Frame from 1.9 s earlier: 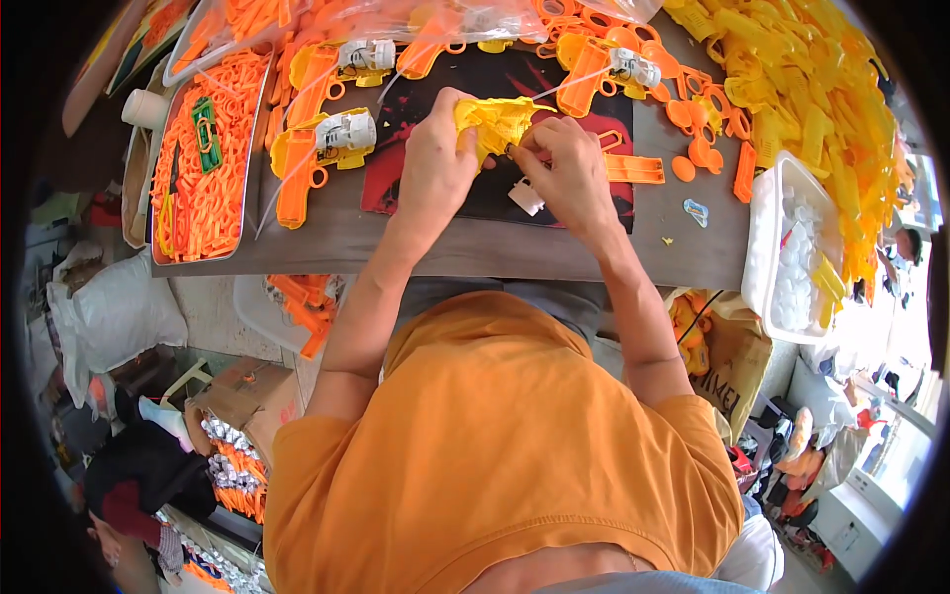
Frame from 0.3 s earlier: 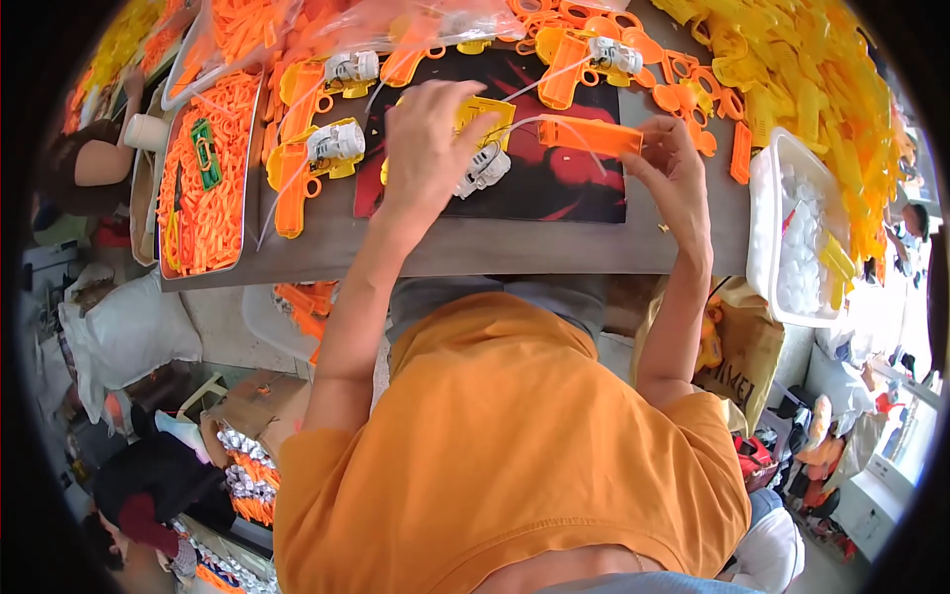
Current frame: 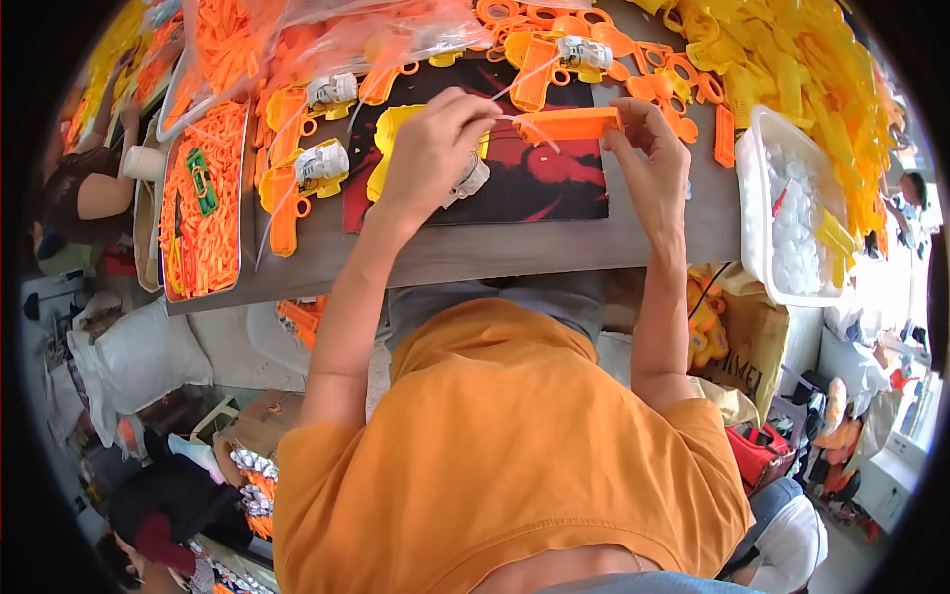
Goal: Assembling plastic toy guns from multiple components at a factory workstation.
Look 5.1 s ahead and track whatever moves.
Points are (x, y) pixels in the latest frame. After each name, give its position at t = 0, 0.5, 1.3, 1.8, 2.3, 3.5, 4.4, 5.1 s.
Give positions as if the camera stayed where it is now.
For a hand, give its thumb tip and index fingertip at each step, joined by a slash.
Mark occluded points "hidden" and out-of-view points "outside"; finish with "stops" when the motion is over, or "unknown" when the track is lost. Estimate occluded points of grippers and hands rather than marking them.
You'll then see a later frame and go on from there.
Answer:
yellow toy gun shell: (416, 134) (416, 134) (416, 134) (416, 134) (416, 134) (442, 121) (463, 133) (448, 131)
orange toy gun grip: (568, 125) (418, 167) (426, 145) (423, 145) (426, 142) (424, 132) (429, 142) (416, 165)
white motor unit with tube: (469, 177) (451, 188) (470, 171) (482, 149) (489, 150) (481, 148) (505, 129) (509, 108)
left hand: (504, 137)/(501, 126) (400, 138)/(406, 120) (434, 164)/(419, 131) (434, 157)/(424, 143) (438, 158)/(430, 147) (434, 146)/(430, 131) (456, 141)/(452, 132) (490, 119)/(499, 79)
right hand: (611, 130)/(614, 105) (469, 214)/(415, 198) (471, 163)/(490, 147) (462, 124)/(456, 110) (451, 115)/(448, 104) (468, 123)/(468, 113) (502, 146)/(486, 113) (518, 76)/(527, 99)

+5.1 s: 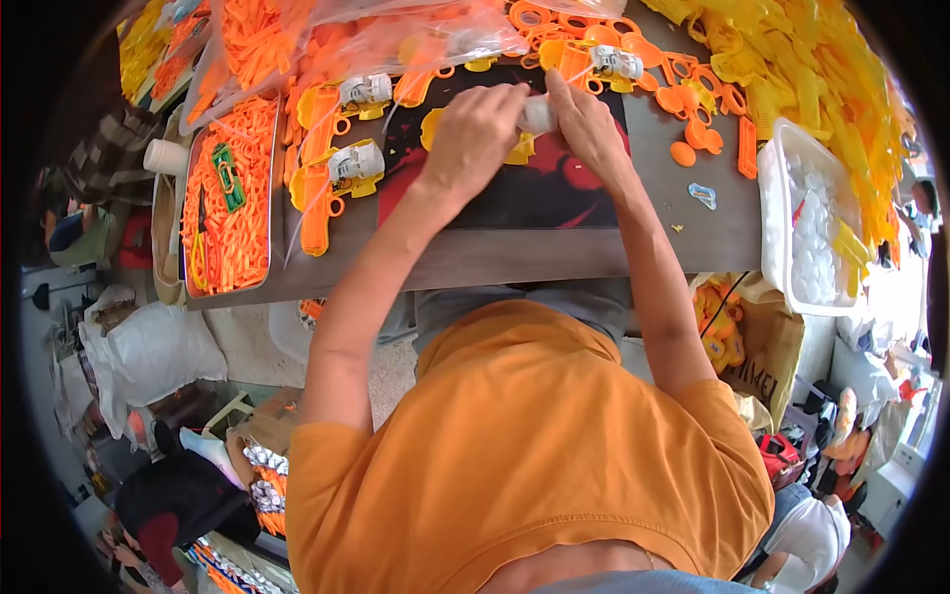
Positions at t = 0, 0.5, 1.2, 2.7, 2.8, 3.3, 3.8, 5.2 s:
yellow toy gun shell: (482, 137) (499, 139) (485, 132) (487, 141) (490, 137) (497, 127) (511, 123) (507, 148)
white motor unit with tube: (537, 114) (484, 112) (494, 100) (496, 107) (495, 103) (470, 95) (500, 103) (515, 141)
left hand: (520, 125)/(529, 85) (488, 128)/(490, 90) (496, 118)/(488, 83) (495, 121)/(488, 87) (492, 122)/(489, 89) (476, 119)/(473, 83) (485, 124)/(498, 87) (490, 155)/(504, 128)
right hand: (547, 83)/(554, 105) (557, 150)/(562, 142) (498, 134)/(506, 123) (501, 141)/(509, 120) (500, 154)/(505, 119) (502, 157)/(519, 72) (503, 153)/(526, 69) (605, 57)/(605, 43)

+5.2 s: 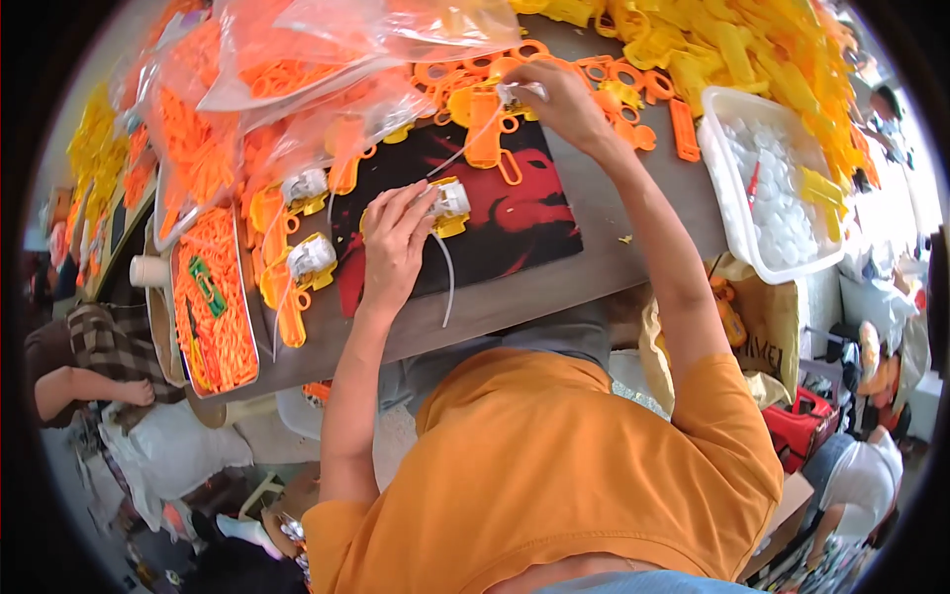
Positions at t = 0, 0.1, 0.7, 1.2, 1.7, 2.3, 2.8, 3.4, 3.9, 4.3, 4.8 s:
yellow toy gun shell: (430, 217) (436, 218) (437, 217) (437, 218) (442, 216) (436, 201) (428, 202) (429, 197) (420, 204) (388, 207) (400, 195)
orange toy gun grip: hidden hidden hidden hidden hidden (415, 244) (424, 245) (424, 246) (405, 224) stops
white motor unit with tube: (448, 200) (452, 201) (456, 198) (455, 197) (457, 198) (448, 186) (449, 186) (454, 184) (431, 193) stops
orange ring trigger: hidden hidden hidden hidden hidden (512, 223) (433, 228) (428, 232) (425, 236) stops
partly assembled orange and yellow toy gun: (493, 116) (492, 122) (545, 118) stops
left hand: (429, 220)/(434, 191) (432, 219)/(437, 191) (439, 218)/(441, 189) (435, 220)/(438, 190) (440, 216)/(440, 188) (416, 203)/(415, 183) (411, 207)/(413, 185) (426, 208)/(417, 189) (421, 205)/(403, 189) (431, 219)/(423, 211) (424, 224)/(429, 193)
right hand: (515, 90)/(512, 77) (469, 109)/(463, 90) (470, 87)/(454, 74) (485, 80)/(478, 71) (466, 82)/(465, 73) (515, 244)/(509, 230) (442, 246)/(439, 229) (453, 252)/(429, 231) (454, 211)/(432, 188) (444, 210)/(430, 189) (446, 208)/(433, 184)

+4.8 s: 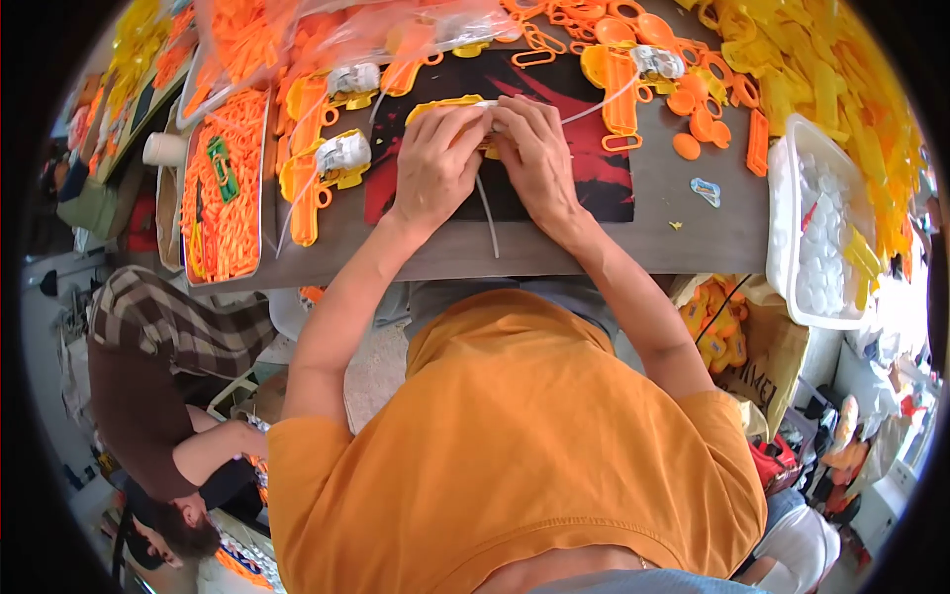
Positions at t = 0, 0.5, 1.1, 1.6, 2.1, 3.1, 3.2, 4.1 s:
yellow toy gun shell: (453, 111) (480, 128) (445, 128) (482, 104) stops
orange toy gun grip: (451, 134) (451, 128) (431, 160) (465, 115) (451, 127) stops
white motor unit with tube: (488, 113) (503, 125) (483, 123) (523, 109) stops
orange ring trigger: (466, 160) (464, 161) (458, 162) (485, 135) (477, 136) stops
partly assembled orange and yellow toy gun: (628, 76) (625, 77) (612, 78) (588, 80) (595, 81) (606, 100) stops
red and yellow handled scissors: (200, 235) (200, 235) (200, 235) (200, 235) (195, 217) (163, 244) (157, 227) (621, 237)
left hand: (471, 146)/(487, 116) (495, 142)/(501, 104) (580, 163)/(582, 123) (471, 161)/(477, 112) (220, 196)/(214, 192) (154, 205)/(152, 204) (150, 188)/(149, 184) (575, 156)/(561, 150)
right hand: (499, 136)/(493, 108) (644, 96)/(631, 58) (643, 100)/(652, 51) (595, 99)/(596, 54) (601, 106)/(597, 80) (681, 187)/(672, 173) (649, 192)/(634, 178) (644, 233)/(579, 246)

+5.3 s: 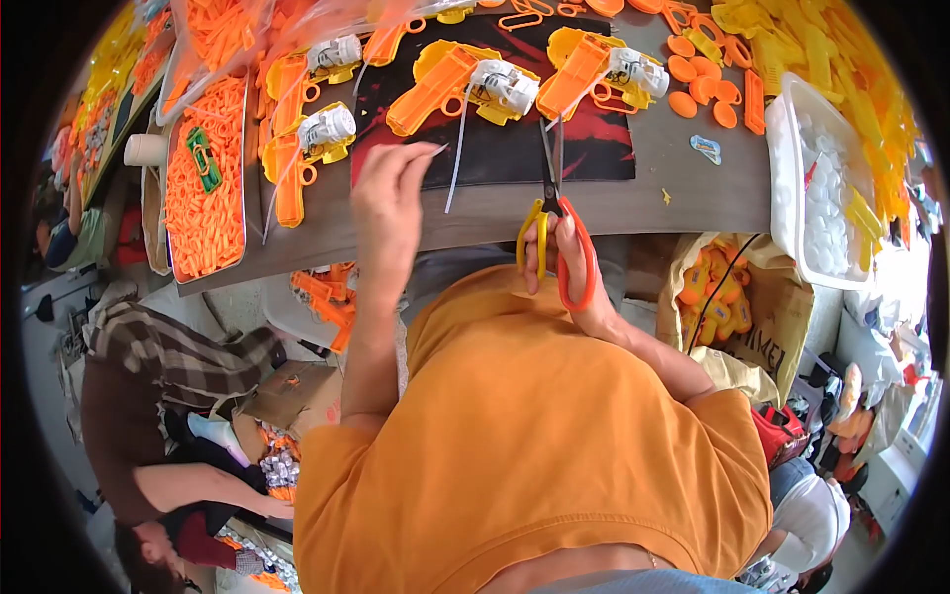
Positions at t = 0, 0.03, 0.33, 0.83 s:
orange toy gun grip: (429, 92) (429, 92) (436, 86) (495, 93)
orange ring trigger: (453, 104) (453, 104) (450, 108) (524, 103)
red and yellow handled scissors: (554, 226) (557, 226) (567, 188) (569, 233)
left hand: (424, 154)/(426, 149) (407, 157)/(410, 154) (430, 117)/(426, 113) (482, 170)/(475, 163)
right hand: (567, 209)/(530, 239) (571, 214)/(531, 241) (590, 168)/(544, 196) (590, 215)/(541, 252)

